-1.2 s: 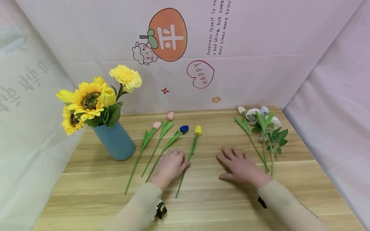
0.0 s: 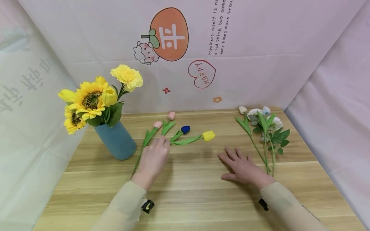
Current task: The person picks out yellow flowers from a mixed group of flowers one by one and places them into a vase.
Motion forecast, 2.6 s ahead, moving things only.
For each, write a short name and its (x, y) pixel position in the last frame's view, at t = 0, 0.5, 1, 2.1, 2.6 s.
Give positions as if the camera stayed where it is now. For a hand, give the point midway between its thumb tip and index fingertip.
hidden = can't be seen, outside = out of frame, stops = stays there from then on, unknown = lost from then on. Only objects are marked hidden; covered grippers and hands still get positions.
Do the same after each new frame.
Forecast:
yellow tulip with green stem: (186, 141) (173, 123) (152, 113) (135, 113) (108, 109)
left hand: (169, 144) (148, 124) (130, 115) (121, 116) (107, 119)

